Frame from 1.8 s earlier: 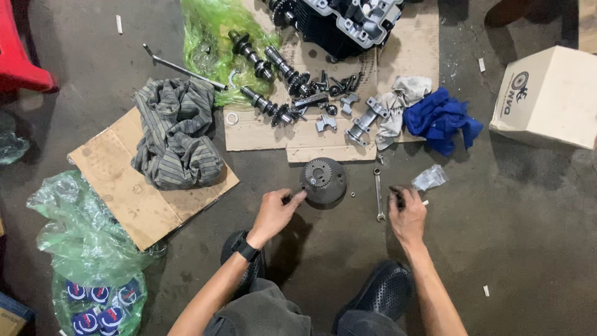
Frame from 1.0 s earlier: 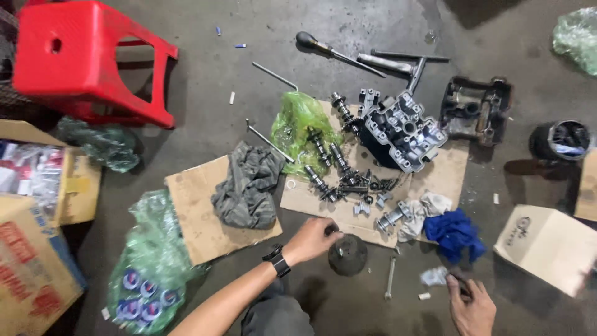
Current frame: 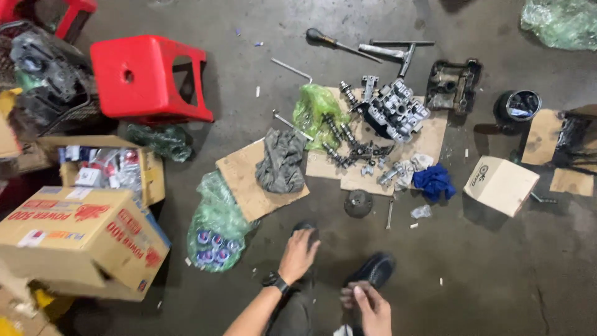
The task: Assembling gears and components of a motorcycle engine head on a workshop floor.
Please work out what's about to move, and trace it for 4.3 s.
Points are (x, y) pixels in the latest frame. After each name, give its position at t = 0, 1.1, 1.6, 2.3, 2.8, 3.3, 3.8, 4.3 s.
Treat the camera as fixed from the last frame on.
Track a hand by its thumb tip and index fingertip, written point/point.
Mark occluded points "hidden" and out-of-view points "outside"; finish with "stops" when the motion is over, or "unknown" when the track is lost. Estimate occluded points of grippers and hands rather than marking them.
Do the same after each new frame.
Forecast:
left hand: (317, 243)/(313, 230) (300, 122)/(299, 118) (368, 214)/(370, 208) (311, 139)/(310, 137) (325, 138)/(325, 132) (348, 190)/(349, 184) (353, 205)/(352, 199) (356, 209)/(355, 203)
right hand: (360, 293)/(352, 289) (381, 247)/(383, 238) (381, 235)/(381, 231) (376, 244)/(376, 240) (370, 245)/(373, 243) stops

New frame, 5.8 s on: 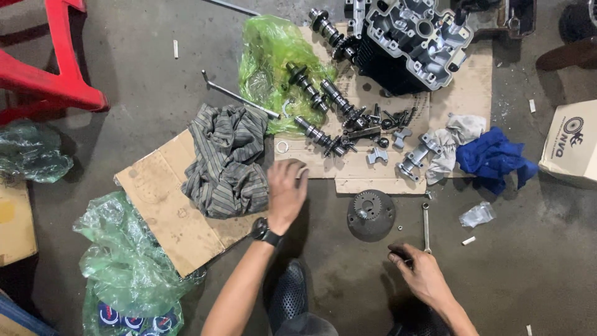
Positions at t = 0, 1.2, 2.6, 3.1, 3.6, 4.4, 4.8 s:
yellow-green plastic bag: (280, 73) (280, 73) (258, 59) (270, 64) (275, 58) stops
left hand: (305, 172)/(302, 165) (222, 176)/(221, 166) (224, 186)/(224, 175) (221, 185)/(221, 173) (223, 184)/(224, 174) (227, 179)/(224, 167) (306, 134)/(320, 115)
right hand: (391, 257)/(392, 248) (422, 242)/(420, 234) (270, 57)/(280, 11) (294, 22)/(294, 3) (355, 78)/(356, 73) (337, 153)/(349, 156) (334, 148)/(337, 150)

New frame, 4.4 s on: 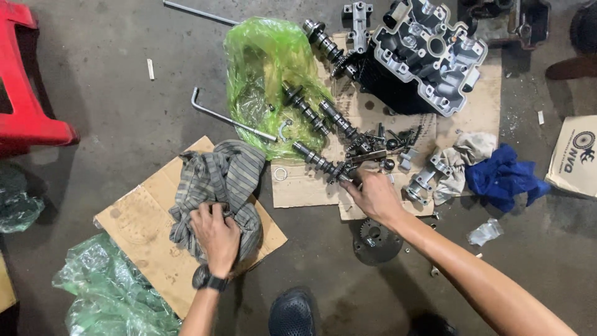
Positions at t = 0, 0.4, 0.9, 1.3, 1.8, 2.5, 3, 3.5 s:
grey striped rag: (217, 198) (207, 191) stops
camshaft with sprocket: (324, 163) (323, 162) (320, 184) (361, 222) (396, 266) (384, 265) (333, 248) (326, 263)
combination wrench: (435, 259) (435, 259) (435, 259) (435, 259) (435, 259) (435, 259) (427, 232) (435, 238)
left hand: (226, 220)/(221, 208) (310, 167)/(323, 147) (305, 190)/(322, 167) (365, 254)/(366, 223) (399, 291)/(410, 271) (411, 314)/(409, 284) (364, 278)/(365, 259) (365, 306)/(359, 276)
right hand: (343, 185)/(355, 185) (340, 180)/(341, 178) (345, 192)/(341, 193) (408, 230)/(397, 213) (455, 299)/(450, 287) (465, 261)/(455, 246) (416, 237)/(431, 232) (431, 233)/(433, 234)

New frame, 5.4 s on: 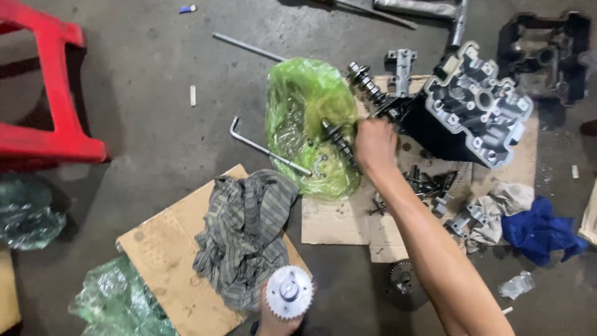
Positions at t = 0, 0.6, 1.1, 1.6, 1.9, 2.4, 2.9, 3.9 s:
camshaft with sprocket: (288, 293) (304, 296) (306, 295) (390, 309) outside outside outside outside
hex key: hidden hidden (413, 114) outside outside outside outside outside
left hand: outside/(317, 317) (321, 311)/(320, 287) (322, 305)/(322, 282) (404, 320)/(410, 307) outside outside outside outside
right hand: (367, 131)/(362, 126) (363, 131)/(373, 118) (440, 131)/(437, 123) outside outside outside outside outside

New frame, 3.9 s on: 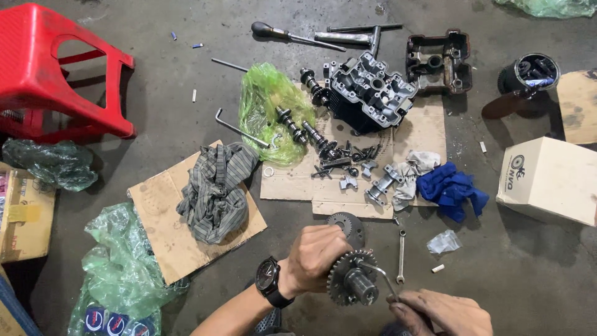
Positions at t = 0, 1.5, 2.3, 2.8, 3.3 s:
camshaft with sprocket: (347, 275) (343, 269) (353, 262) (340, 257) (330, 254)
hex key: (386, 282) (384, 269) (405, 246) (429, 243) (412, 245)
left hand: (357, 260)/(344, 256) (347, 284)/(356, 267) (356, 278)/(351, 278) (352, 280)/(345, 276) (347, 261)/(341, 264)
right hand: (395, 302)/(399, 293) (397, 282)/(399, 268) (414, 269)/(411, 283) (436, 264)/(421, 265) (419, 266)/(405, 267)

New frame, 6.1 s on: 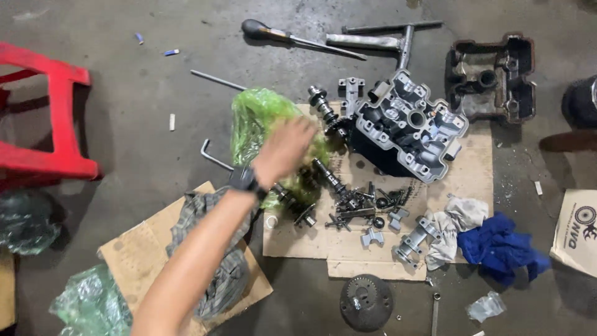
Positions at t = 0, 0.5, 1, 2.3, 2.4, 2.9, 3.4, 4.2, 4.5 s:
camshaft with sprocket: (331, 116) (331, 108) (321, 217) outside outside outside outside outside outside
left hand: (306, 145)/(319, 131) (323, 109)/(333, 101) (343, 221)/(339, 217) outside outside outside outside outside outside

